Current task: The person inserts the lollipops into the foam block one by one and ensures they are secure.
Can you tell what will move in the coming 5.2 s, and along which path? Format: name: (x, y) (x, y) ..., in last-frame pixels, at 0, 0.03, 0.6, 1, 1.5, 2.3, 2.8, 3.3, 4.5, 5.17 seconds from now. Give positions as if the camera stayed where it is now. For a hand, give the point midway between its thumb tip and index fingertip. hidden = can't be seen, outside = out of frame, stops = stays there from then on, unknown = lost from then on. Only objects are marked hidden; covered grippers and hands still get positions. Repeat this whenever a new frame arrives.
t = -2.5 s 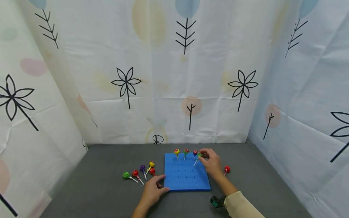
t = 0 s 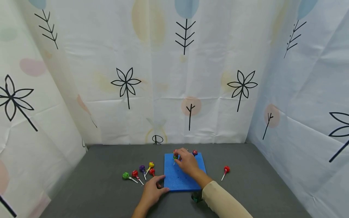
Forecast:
red lollipop: (227, 170) (227, 170) (227, 170) (227, 170) (227, 170) (227, 170) (226, 169) (226, 168) (227, 166) (217, 156)
right hand: (173, 159) (173, 159) (172, 159) (175, 158) (184, 158) (202, 163) (213, 165) (221, 166) (223, 169) (212, 156)

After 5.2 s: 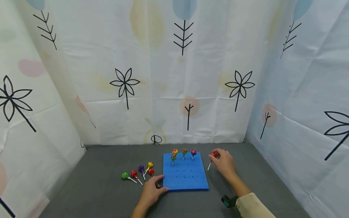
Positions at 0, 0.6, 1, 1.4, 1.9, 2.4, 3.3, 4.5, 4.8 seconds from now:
red lollipop: (215, 155) (205, 146) (200, 145) (194, 148) (188, 151) (185, 154) (183, 156) stops
right hand: (210, 156) (201, 147) (196, 145) (190, 148) (186, 152) (183, 154) (181, 157) (191, 157) (197, 160)

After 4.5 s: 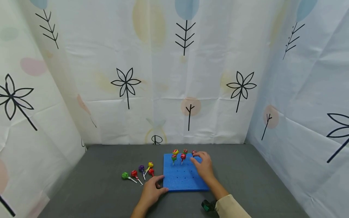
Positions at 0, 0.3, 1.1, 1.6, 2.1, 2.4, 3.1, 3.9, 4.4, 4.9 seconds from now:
yellow lollipop: (151, 165) (151, 165) (151, 165) (151, 165) (151, 165) (151, 165) hidden hidden hidden (156, 147)
left hand: (166, 185) (165, 184) (165, 183) (163, 173) (161, 163) (158, 163) (153, 163) (152, 165) (152, 159) (158, 148)
right hand: (191, 158) (198, 161) (201, 171) stops

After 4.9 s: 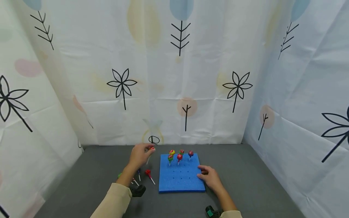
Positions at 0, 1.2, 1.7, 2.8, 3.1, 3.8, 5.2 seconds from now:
yellow lollipop: (152, 148) (171, 144) (180, 155) (187, 159) stops
left hand: (154, 149) (171, 144) (179, 154) (187, 158) (187, 158) (190, 158) (186, 164)

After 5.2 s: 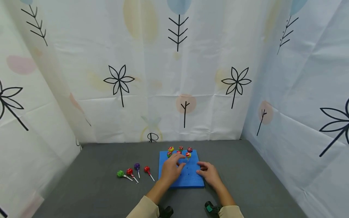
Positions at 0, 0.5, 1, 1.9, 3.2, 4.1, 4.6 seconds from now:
left hand: (185, 161) (179, 168) (171, 169) (154, 169) (151, 171) (152, 169) (154, 169)

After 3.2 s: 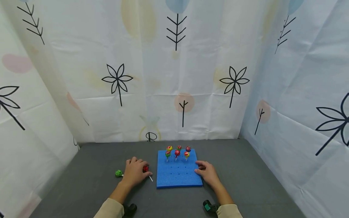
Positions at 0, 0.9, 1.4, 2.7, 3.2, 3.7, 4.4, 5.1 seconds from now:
red lollipop: (146, 169) (148, 166) (150, 166) (166, 158) (172, 158) (175, 158) (177, 158) (178, 160)
left hand: (149, 171) (151, 169) (152, 168) (168, 158) (173, 159) (176, 159) (178, 160) (179, 163)

